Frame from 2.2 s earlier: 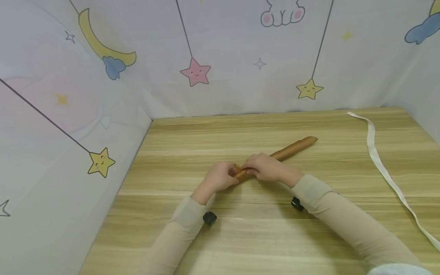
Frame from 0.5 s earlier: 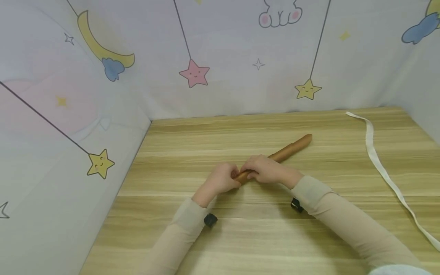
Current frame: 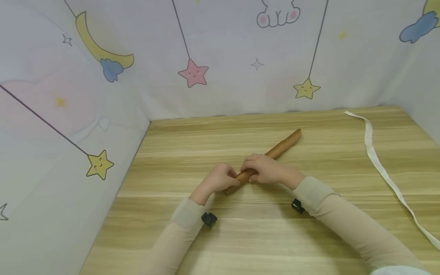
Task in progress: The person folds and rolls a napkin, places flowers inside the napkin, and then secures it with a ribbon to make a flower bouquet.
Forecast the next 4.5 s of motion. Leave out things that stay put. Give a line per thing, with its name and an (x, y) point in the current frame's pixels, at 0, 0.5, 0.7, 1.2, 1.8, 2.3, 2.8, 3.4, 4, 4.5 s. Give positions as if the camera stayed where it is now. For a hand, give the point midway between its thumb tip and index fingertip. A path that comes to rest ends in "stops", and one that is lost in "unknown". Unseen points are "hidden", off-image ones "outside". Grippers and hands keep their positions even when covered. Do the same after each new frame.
brown rolled napkin: (261, 163) (260, 163) (260, 163) (259, 166) (258, 169) (255, 176) stops
left hand: (233, 183) (238, 181) (239, 181) (242, 184) (247, 188) (252, 194) stops
right hand: (241, 176) (239, 176) (240, 178) (244, 180) (247, 185) (250, 191) (255, 182) (306, 150) (366, 145) (354, 148)

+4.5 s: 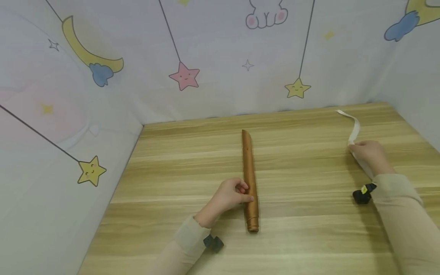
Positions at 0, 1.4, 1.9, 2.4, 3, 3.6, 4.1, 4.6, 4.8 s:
white ribbon: (368, 170) (296, 184) (288, 188) (285, 183) (264, 158) (253, 140) (252, 128) (249, 122) (249, 123)
left hand: (247, 194) (253, 177) (257, 173) (253, 176) (231, 159) (216, 142) (215, 132) (220, 124) (221, 125)
right hand: (345, 145) (265, 173) (258, 178) (258, 177) (270, 159) (281, 142) (282, 129) (269, 124) (266, 124)

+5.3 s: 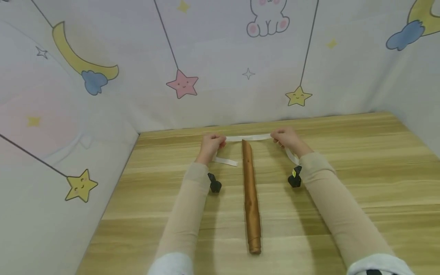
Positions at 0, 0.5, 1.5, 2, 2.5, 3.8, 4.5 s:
white ribbon: (251, 137) (252, 140) (253, 142) (253, 147) (254, 151) (254, 162) (255, 170)
left hand: (222, 139) (220, 142) (217, 145) (215, 148) (215, 153) (214, 164) (213, 171)
right hand: (267, 137) (273, 142) (274, 143) (276, 145) (276, 151) (278, 163) (279, 170)

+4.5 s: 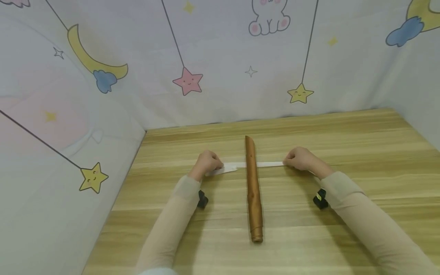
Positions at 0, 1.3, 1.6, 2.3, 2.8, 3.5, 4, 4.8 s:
left hand: (217, 165) (218, 173) (217, 174) (215, 173) (223, 164) (233, 157) (240, 154) (248, 152)
right hand: (281, 164) (283, 171) (283, 172) (287, 171) (285, 164) (275, 157) (263, 153) (255, 151)

